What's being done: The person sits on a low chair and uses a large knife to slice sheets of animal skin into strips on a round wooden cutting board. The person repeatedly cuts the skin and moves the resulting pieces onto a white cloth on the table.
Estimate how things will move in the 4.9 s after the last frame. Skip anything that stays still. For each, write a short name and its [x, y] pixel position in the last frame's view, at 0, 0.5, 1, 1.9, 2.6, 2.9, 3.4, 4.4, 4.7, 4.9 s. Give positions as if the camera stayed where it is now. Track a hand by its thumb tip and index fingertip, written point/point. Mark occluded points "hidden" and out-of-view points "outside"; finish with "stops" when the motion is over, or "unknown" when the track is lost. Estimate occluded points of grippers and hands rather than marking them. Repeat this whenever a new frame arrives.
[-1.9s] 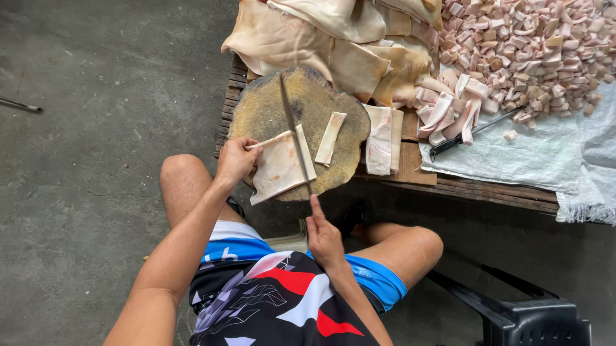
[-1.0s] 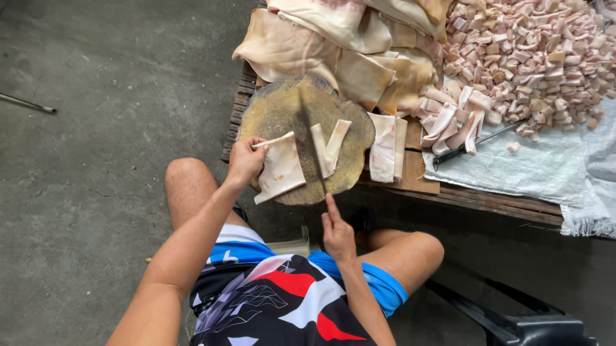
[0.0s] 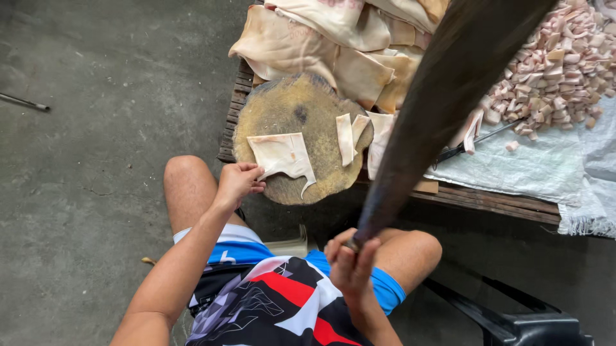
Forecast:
large machete knife: [424, 125] [325, 151] [356, 124] [303, 152] [398, 176] [418, 185] [428, 179] [438, 180] [424, 182] [434, 186]
ragged pale skin piece: [281, 156] [280, 158] [280, 161] [273, 164] [329, 145] [341, 148] [329, 144] hidden hidden hidden
narrow skin strip: hidden hidden hidden hidden hidden hidden hidden [315, 136] [335, 145] [433, 101]
left hand: [262, 168]/[262, 168] [270, 172]/[271, 174] [270, 174]/[272, 176] [240, 179]/[245, 178] [323, 172]/[353, 142] [318, 163]/[364, 147] [319, 149]/[335, 136] [315, 148]/[326, 135] [338, 144]/[335, 146] [423, 109]/[427, 98]
right hand: [354, 242]/[342, 244] [322, 222]/[331, 198] [323, 243]/[341, 227] [301, 234]/[312, 210] [376, 237]/[394, 218] [393, 236]/[409, 221] [404, 227]/[418, 214] [410, 218]/[427, 209] [398, 213]/[417, 205] [403, 218]/[423, 212]

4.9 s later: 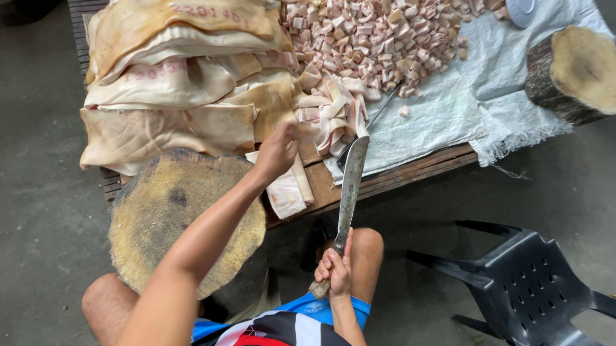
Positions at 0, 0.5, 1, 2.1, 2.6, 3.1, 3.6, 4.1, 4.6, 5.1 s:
large machete knife: [348, 202] [349, 204] [351, 208] [247, 199] [236, 233] [230, 210] [218, 238] [208, 224] [196, 244] [201, 250]
folded rectangular skin piece: [283, 192] [288, 183] [296, 196] [204, 241] [196, 250] [198, 249] [197, 252] [181, 249] [185, 256] [194, 249]
left hand: [294, 142]/[293, 129] [279, 167]/[283, 146] [294, 172]/[299, 166] [164, 253]/[167, 243] [161, 254]/[164, 246] [162, 257]/[165, 250] [165, 258]/[166, 249] [174, 266]/[169, 263] [192, 264]/[194, 276] [198, 263]/[201, 266]
right hand: [332, 251]/[351, 230] [333, 255]/[354, 231] [337, 264]/[358, 236] [273, 324]/[281, 306] [265, 291]/[266, 264] outside [250, 293]/[248, 266] [243, 303]/[244, 271] [234, 309]/[232, 279] [236, 305]/[227, 283]

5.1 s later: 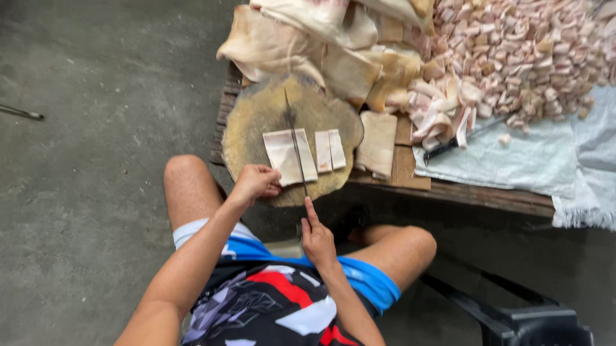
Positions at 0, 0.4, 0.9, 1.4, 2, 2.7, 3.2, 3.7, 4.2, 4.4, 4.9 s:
large machete knife: [298, 159] [302, 148] [353, 118] [295, 161] [405, 173] [439, 170] [453, 176] [442, 173] [361, 176] [368, 173] [303, 156]
folded rectangular skin piece: [286, 158] [283, 161] [287, 160] [287, 160] [329, 151] [338, 145] hidden hidden hidden hidden hidden
wide cream skin sheet: [376, 144] [376, 144] [376, 144] [376, 144] [376, 144] [376, 144] [376, 144] [377, 109] [307, 146] [312, 148] [295, 162]
left hand: [279, 173]/[278, 178] [277, 177]/[276, 185] [270, 182]/[270, 186] [270, 170]/[270, 169] [298, 163]/[355, 164] [329, 146]/[339, 140] [398, 155]/[421, 140] [371, 102]/[370, 96] [286, 169]/[259, 135] [289, 143]/[276, 131] [254, 154]/[258, 155]
right hand: [304, 219]/[309, 195] [311, 222]/[318, 197] [332, 240]/[352, 213] [304, 227]/[312, 204] [384, 226]/[402, 209] [413, 213]/[429, 202] [424, 210]/[439, 202] [414, 219]/[430, 207] [358, 229]/[370, 207] [360, 229]/[374, 208] [309, 224]/[316, 199]

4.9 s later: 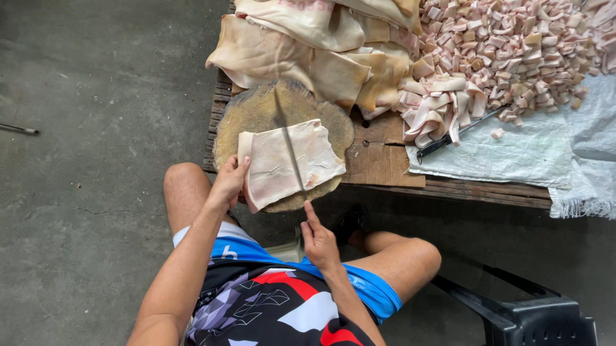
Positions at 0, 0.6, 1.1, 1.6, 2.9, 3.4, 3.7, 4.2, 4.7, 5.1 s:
large machete knife: [294, 159] [345, 149] [321, 157] [295, 155] [300, 151] [337, 118] [290, 165] [318, 170] [289, 167] [388, 122]
wide cream skin sheet: [289, 164] [288, 168] [247, 164] [274, 176] [274, 168] [272, 169] [270, 171] [266, 162] [275, 170] [273, 169]
squarish skin offcut: hidden hidden [341, 146] [364, 135] stops
left hand: [246, 158]/[250, 159] [243, 161]/[251, 160] [236, 146]/[251, 143] [265, 168]/[258, 154] [248, 166]/[246, 156] [247, 165]/[245, 156] [246, 163]/[243, 152] [251, 143]/[247, 137] [246, 165]/[254, 164] [242, 169]/[245, 166]
right hand: [302, 226]/[308, 201] [318, 231]/[331, 213] [329, 215]/[335, 193] [310, 225]/[316, 200] [311, 227]/[318, 202] [327, 240]/[345, 214] [304, 223]/[305, 201] [323, 216]/[331, 194] [294, 229]/[301, 205] [335, 250]/[358, 234]

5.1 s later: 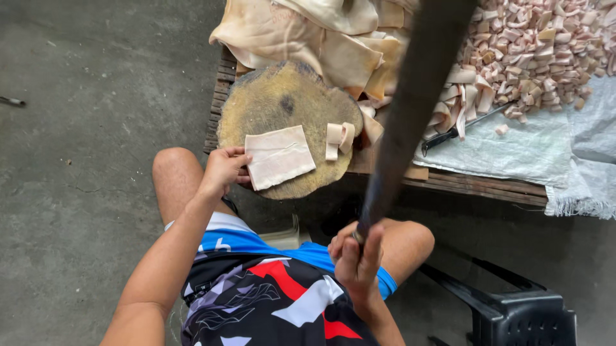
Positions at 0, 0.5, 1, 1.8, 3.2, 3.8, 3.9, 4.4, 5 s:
large machete knife: [409, 115] [323, 147] [306, 144] [341, 112] [298, 157] [403, 171] [416, 171] [441, 177] [441, 176]
wide cream skin sheet: [279, 157] [278, 159] [285, 156] [281, 158] [293, 157] [333, 143] [332, 146] [329, 126] [469, 76]
left hand: [249, 156]/[251, 153] [257, 156]/[259, 153] [263, 155]/[263, 154] [262, 155]/[264, 156] [264, 167]/[263, 161] [301, 157]/[357, 161] [294, 150]/[358, 167] [326, 131]/[344, 127] [421, 131]/[439, 97]
right hand: [346, 241]/[372, 226] [320, 207]/[328, 184] [315, 218]/[322, 193] [338, 226]/[353, 197] [308, 222]/[314, 198] [378, 222]/[395, 206] [387, 219]/[404, 206] [410, 217]/[426, 206] [414, 213]/[428, 205]

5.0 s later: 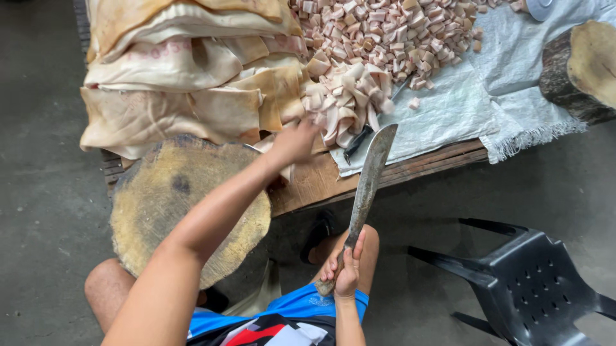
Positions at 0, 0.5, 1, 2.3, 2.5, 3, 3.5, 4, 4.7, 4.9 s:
large machete knife: [364, 197] [346, 208] [216, 216] [214, 226] [198, 238] [223, 204] [211, 241] [187, 254] [297, 236] [183, 264]
squarish skin offcut: [284, 167] [247, 188] [201, 232] [196, 235] [192, 241] [192, 243] [196, 247] stops
left hand: [322, 164]/[325, 122] [221, 210]/[228, 204] [165, 246]/[146, 236] [154, 242]/[155, 244] [151, 245]/[153, 245] [151, 248]/[154, 246] [156, 248]/[160, 247] [156, 250]/[160, 248] [147, 262]/[149, 252] [140, 267]/[144, 258]
right hand: [351, 250]/[364, 231] [341, 266]/[352, 241] [252, 295]/[251, 268] [250, 300]/[248, 270] [232, 302]/[229, 273] [244, 326]/[249, 307] [243, 316]/[243, 284] [227, 326]/[218, 308] outside [218, 322]/[211, 298]

